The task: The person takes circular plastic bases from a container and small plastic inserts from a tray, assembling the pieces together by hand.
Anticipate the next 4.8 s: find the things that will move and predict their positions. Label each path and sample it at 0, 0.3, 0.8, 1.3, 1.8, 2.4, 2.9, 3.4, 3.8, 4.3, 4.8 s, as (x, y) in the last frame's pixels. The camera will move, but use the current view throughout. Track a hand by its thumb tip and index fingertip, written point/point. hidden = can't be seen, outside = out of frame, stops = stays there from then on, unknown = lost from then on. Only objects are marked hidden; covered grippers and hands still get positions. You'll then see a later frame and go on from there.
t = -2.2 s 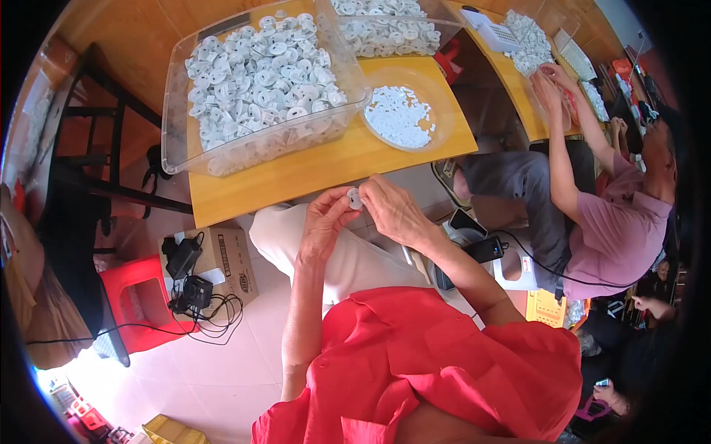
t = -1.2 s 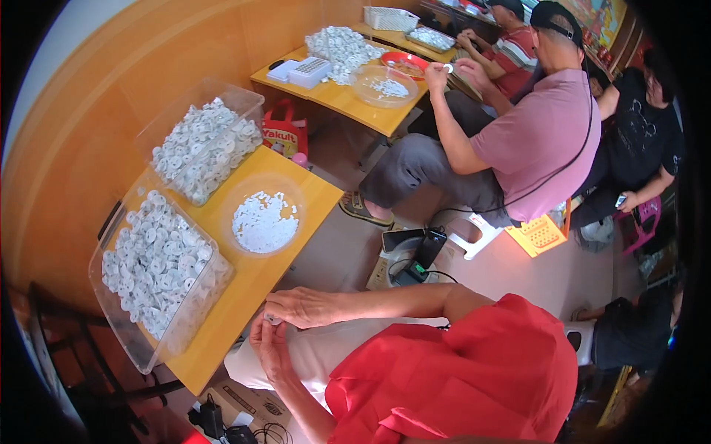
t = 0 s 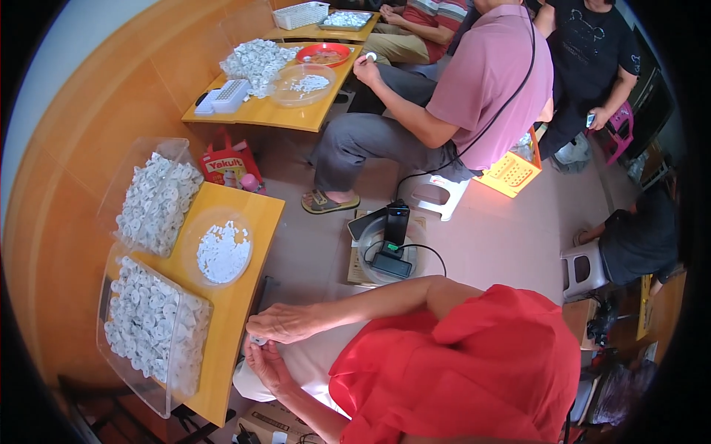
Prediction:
left hand: (252, 345)/(248, 331) (252, 343)/(250, 330) (254, 342)/(252, 330) (254, 343)/(252, 331) (252, 342)/(251, 328) (255, 342)/(253, 331) (255, 341)/(255, 331) (255, 341)/(254, 330) (255, 342)/(254, 330) (256, 344)/(253, 329) (246, 359)/(243, 345)
right hand: (266, 338)/(261, 331) (268, 336)/(265, 330) (269, 336)/(266, 330) (267, 336)/(266, 330) (265, 337)/(261, 328) (266, 339)/(263, 330) (266, 336)/(268, 331) (269, 336)/(262, 328) (270, 336)/(267, 330) (273, 336)/(267, 330) (320, 381)/(321, 369)

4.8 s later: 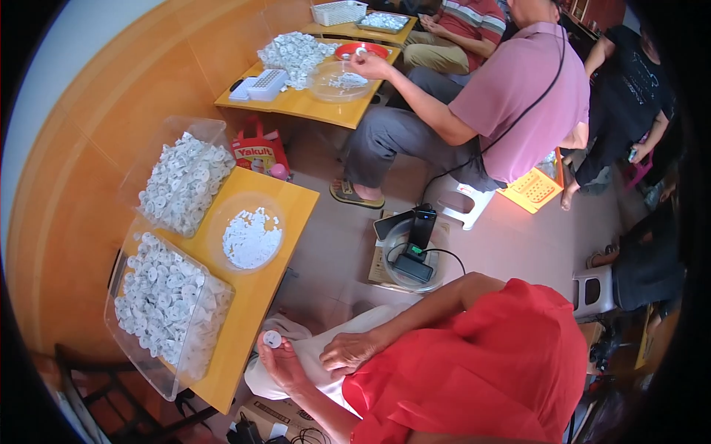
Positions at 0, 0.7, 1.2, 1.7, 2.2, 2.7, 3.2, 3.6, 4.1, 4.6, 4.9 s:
right hand: (335, 376)/(338, 364) (325, 372)/(328, 362) (320, 373)/(324, 364) (320, 373)/(324, 364) (323, 371)/(327, 364) stops

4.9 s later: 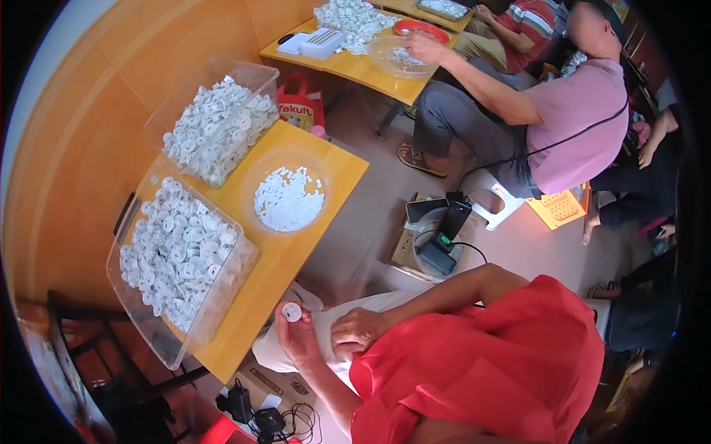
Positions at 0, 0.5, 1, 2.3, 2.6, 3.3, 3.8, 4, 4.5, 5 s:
white round plastic base: (291, 312) (292, 311) (293, 311) (289, 311) (290, 310) (292, 309) (297, 305) (316, 298) hidden hidden
left hand: (277, 316)/(283, 302) (278, 316)/(284, 301) (279, 316)/(285, 300) (274, 316)/(281, 303) (278, 316)/(284, 302) (281, 316)/(283, 301) (285, 311)/(287, 296) (302, 301)/(309, 287) (167, 131)/(177, 130) (284, 268)/(292, 252)

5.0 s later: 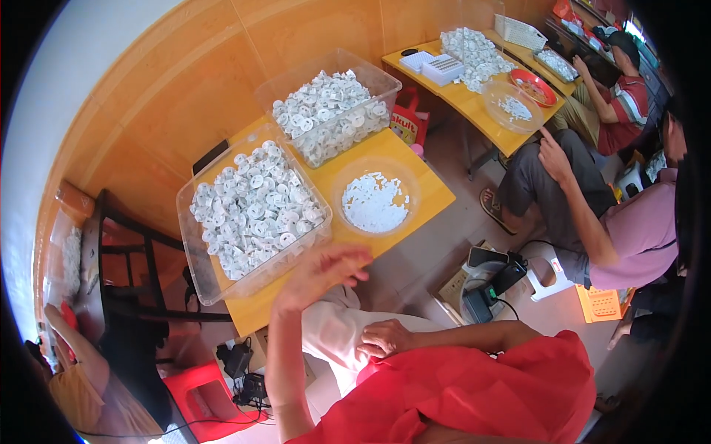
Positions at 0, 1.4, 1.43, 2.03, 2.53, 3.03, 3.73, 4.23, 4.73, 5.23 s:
left hand: (354, 260)/(364, 250) (359, 287)/(366, 283) (359, 287)/(365, 284) unknown
right hand: (363, 348)/(369, 343) (372, 348)/(373, 315) (372, 347)/(373, 315) (376, 337)/(382, 325) (370, 210)/(368, 199) (379, 197)/(378, 198) (385, 196)/(380, 194) (387, 195)/(381, 192) (386, 193)/(379, 190) (382, 191)/(378, 190)

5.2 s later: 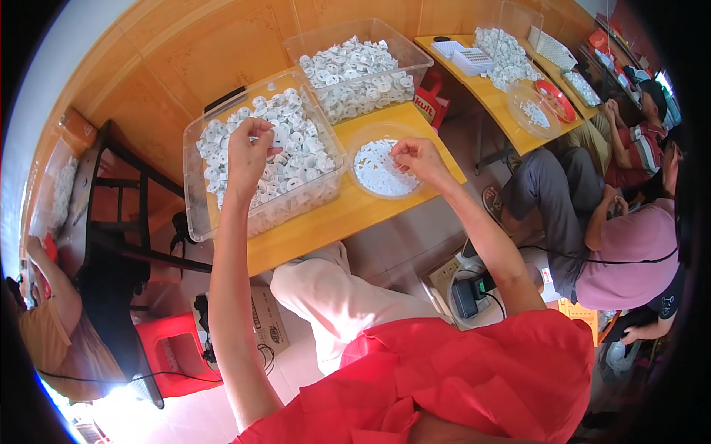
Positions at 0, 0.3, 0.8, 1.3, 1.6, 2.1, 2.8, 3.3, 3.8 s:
white round plastic base: hidden (326, 219) (362, 250) (371, 252) stops
small white plastic insert: (393, 155) (401, 158) (390, 223) (377, 246) hidden hidden hidden hidden hidden
left hand: (272, 134)/(273, 131) (320, 208)/(324, 205) (357, 246)/(365, 236) (362, 250)/(370, 241) (362, 250)/(371, 244) (363, 251)/(373, 247) (356, 250)/(367, 244) stops
right hand: (397, 158)/(393, 157) (406, 158)/(402, 155) (392, 225)/(386, 219) (382, 245)/(377, 238) (382, 248)/(375, 242) (380, 255)/(370, 249) (379, 253)/(378, 248) stops

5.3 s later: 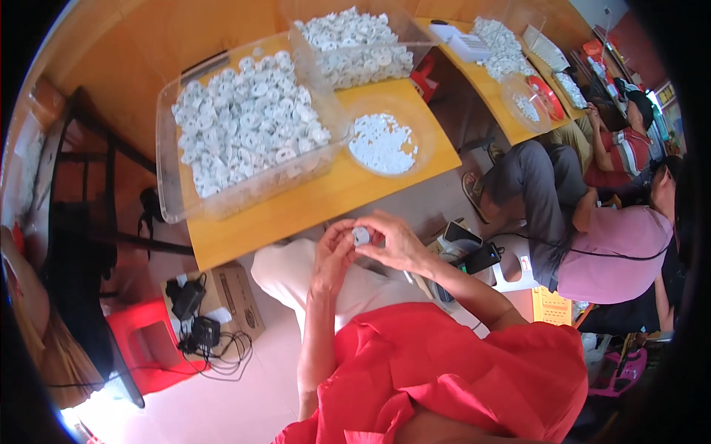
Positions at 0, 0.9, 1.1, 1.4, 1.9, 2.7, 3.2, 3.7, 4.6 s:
white round plastic base: hidden hidden hidden hidden (295, 90) (358, 240) (348, 238) (347, 238) (348, 232)
right hand: (362, 248)/(358, 226) (319, 72)/(315, 71) (300, 91)/(301, 94) (297, 102)/(299, 104) (307, 89)/(299, 83) (371, 231)/(367, 230) (395, 151)/(396, 150) (388, 167)/(388, 162) (382, 156)/(380, 154)

